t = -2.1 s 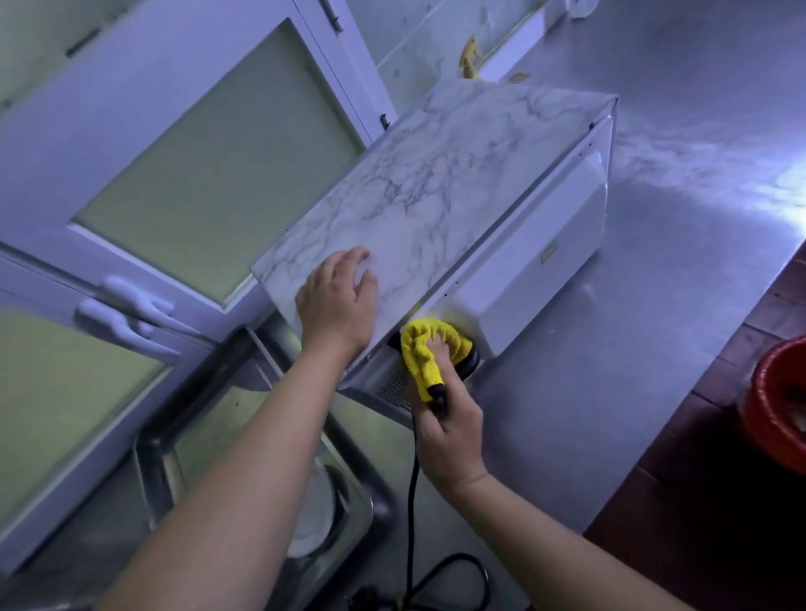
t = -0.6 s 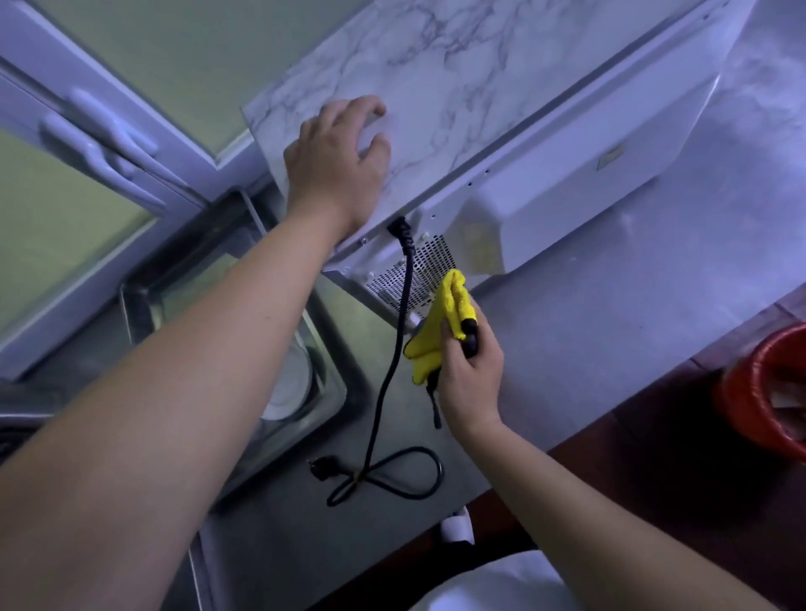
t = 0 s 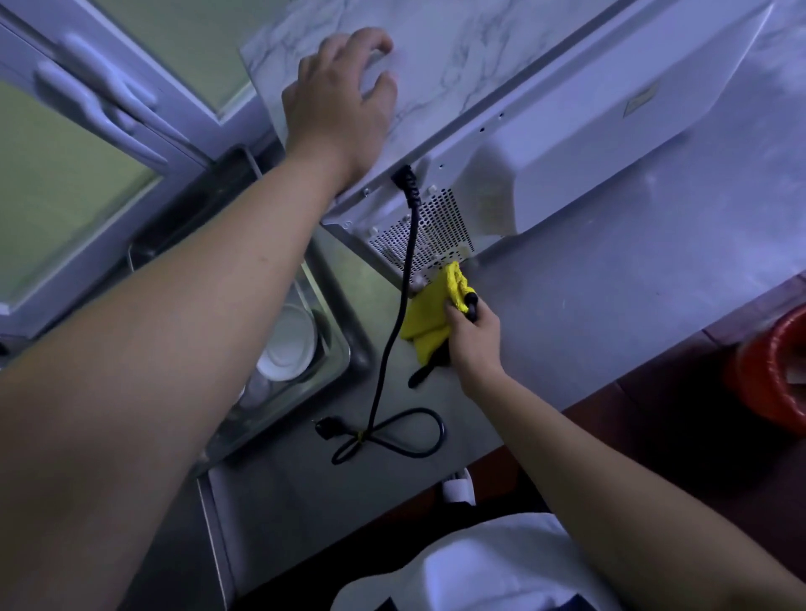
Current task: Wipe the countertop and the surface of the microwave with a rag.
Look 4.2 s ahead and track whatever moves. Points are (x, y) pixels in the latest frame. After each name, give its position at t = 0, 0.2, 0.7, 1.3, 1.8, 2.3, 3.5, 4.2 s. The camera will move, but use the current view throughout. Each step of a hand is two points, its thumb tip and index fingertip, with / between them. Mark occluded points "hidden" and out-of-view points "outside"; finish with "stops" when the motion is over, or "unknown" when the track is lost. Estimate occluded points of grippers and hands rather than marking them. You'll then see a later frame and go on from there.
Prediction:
yellow rag with black trim: (436, 315) (451, 316) (430, 265) (442, 240) (437, 351) (473, 244) (429, 300) (444, 274)
right hand: (447, 305)/(441, 298) (460, 306)/(461, 281) (433, 301)/(426, 250) (439, 291)/(443, 228) (449, 327)/(443, 309) (474, 286)/(478, 235) (433, 312)/(426, 290) (448, 271)/(459, 258)

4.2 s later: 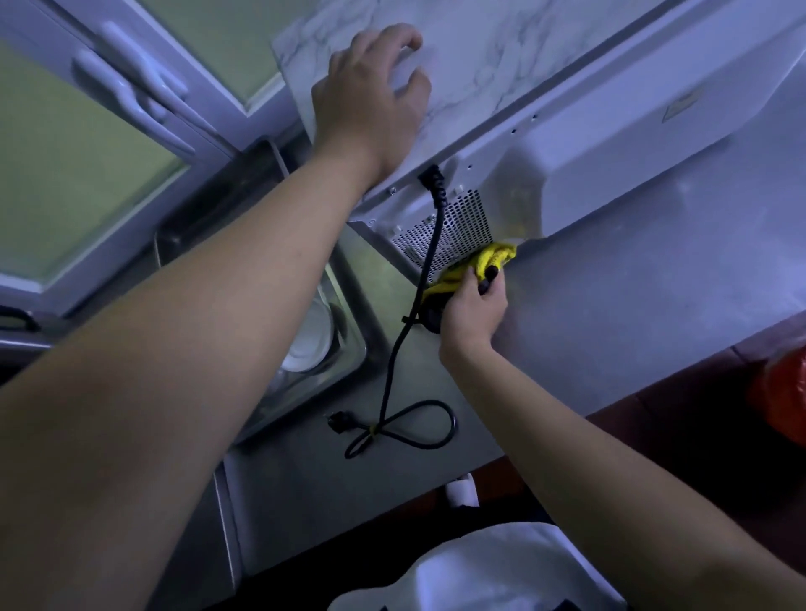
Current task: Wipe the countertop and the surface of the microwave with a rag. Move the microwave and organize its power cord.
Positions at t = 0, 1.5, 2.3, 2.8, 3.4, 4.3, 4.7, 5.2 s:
yellow rag with black trim: (466, 275) (805, 253) outside stops
marble-topped microwave: (537, 79) (537, 79) (537, 79) (534, 57) (535, 73) (500, 180) (505, 198) (500, 187)
left hand: (411, 74)/(414, 46) (670, 223)/(727, 217) (588, 158)/(609, 128) outside/(542, 25) (536, 49)/(520, 92) (355, 147)/(359, 149) (388, 259)/(304, 231) (461, 355)/(394, 327)
right hand: (471, 271)/(482, 258) outside outside outside outside (736, 69)/outside outside (720, 155)/(704, 123)

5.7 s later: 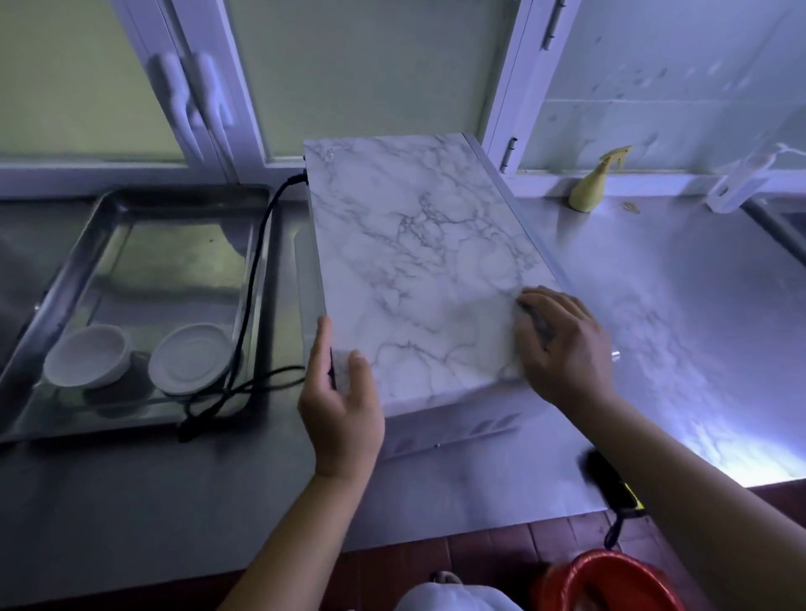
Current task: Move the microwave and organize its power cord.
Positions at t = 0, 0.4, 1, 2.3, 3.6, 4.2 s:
marble-topped microwave: (426, 280) (431, 236) stops
brown paper scrap: hidden (535, 237) (535, 237) (530, 246) outside outside
left hand: (352, 351)/(324, 317) (348, 257)/(329, 235) (463, 259)/(463, 245) (536, 226)/(509, 203) (571, 608)/outside outside
right hand: (524, 314)/(521, 304) (497, 256)/(503, 263) (596, 301)/(579, 297) (533, 264)/(531, 257) outside outside

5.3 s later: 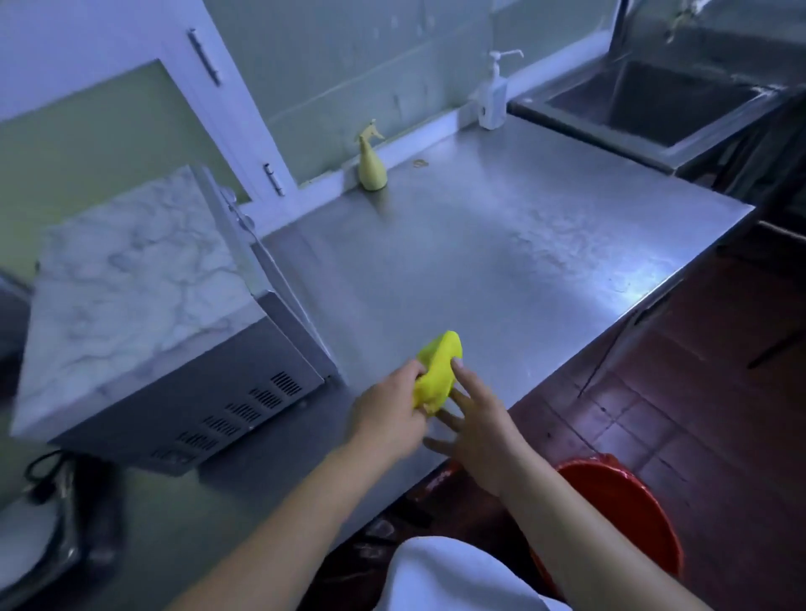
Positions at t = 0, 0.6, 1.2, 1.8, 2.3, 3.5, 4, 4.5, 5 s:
yellow rag with black trim: (437, 370) (356, 391) (274, 318) (135, 513) (302, 330) (267, 314) (254, 241) (276, 308) (167, 439)
left hand: (419, 408)/(424, 381) (142, 355)/(158, 347) (124, 324)/(130, 297) (119, 321)/(126, 293) (124, 321)/(132, 294) (114, 323)/(127, 295) stops
right hand: (442, 364)/(431, 372) (332, 350)/(333, 359) (200, 332)/(242, 304) (63, 493)/(114, 465) (243, 324)/(289, 307) (195, 290)/(223, 260) (211, 255)/(215, 234) (221, 337)/(237, 296) (104, 447)/(140, 419)

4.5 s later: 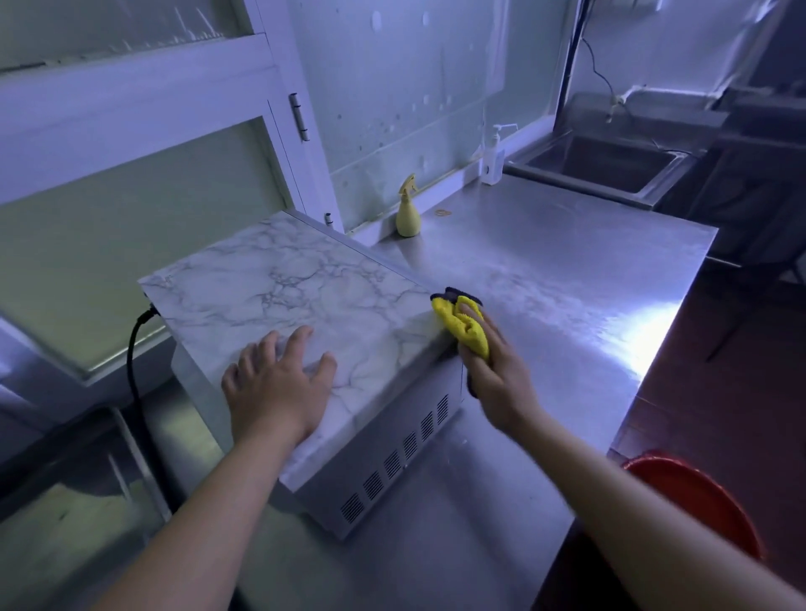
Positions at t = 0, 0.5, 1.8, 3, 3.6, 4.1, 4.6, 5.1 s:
yellow rag with black trim: (461, 324) (357, 485) (382, 548) (329, 591) (472, 583) outside outside outside
left hand: (324, 352)/(305, 326) (323, 355)/(303, 328) (325, 355)/(308, 330) (322, 352)/(303, 329) (293, 380)/(307, 364) outside outside outside
right hand: (462, 346)/(461, 307) (344, 492)/(372, 453) (414, 499)/(379, 504) (354, 539)/(328, 554) (491, 580)/(461, 540) outside outside outside

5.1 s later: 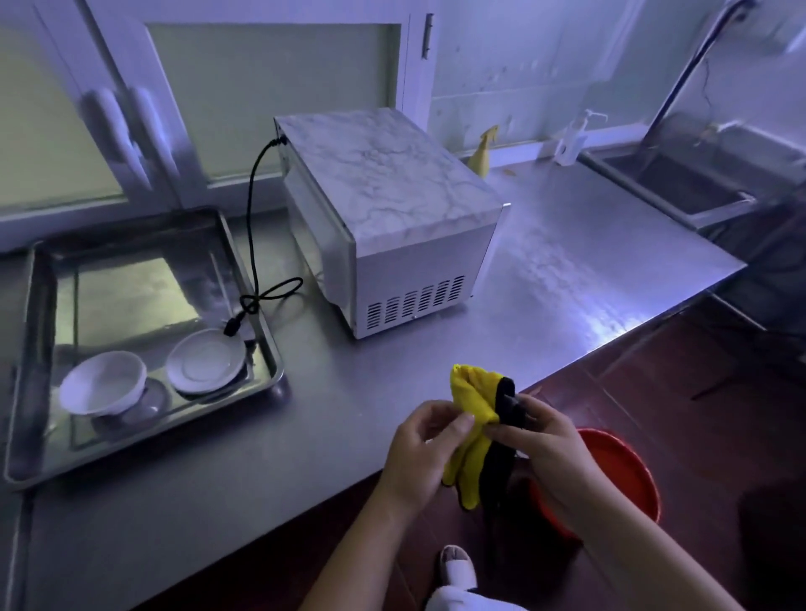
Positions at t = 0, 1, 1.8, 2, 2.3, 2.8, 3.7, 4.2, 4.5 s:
yellow rag with black trim: (480, 431) (537, 358) (553, 334) stops
marble-topped microwave: (388, 212) (388, 212) (388, 212) (388, 212) (388, 212) (388, 212) (378, 188) (366, 211) (346, 207)
black power cord: (256, 295) (256, 295) (256, 295) (256, 295) (256, 295) (258, 284) (226, 242) (226, 242) hidden
left hand: (475, 418)/(464, 415) (542, 318)/(542, 310) (338, 351)/(347, 344) (303, 324)/(310, 323) (329, 275)/(330, 271) (253, 293)/(257, 291) (300, 233)/(256, 238) (368, 208)/(296, 238) (325, 201)/(277, 225)
right hand: (485, 431)/(483, 407) (588, 306)/(582, 301) (518, 236)/(518, 234) (482, 197)/(476, 184) (456, 195)/(457, 181) (453, 195)/(456, 177) (435, 229)/(425, 204) (396, 136)/(403, 130) (388, 121)/(399, 120)

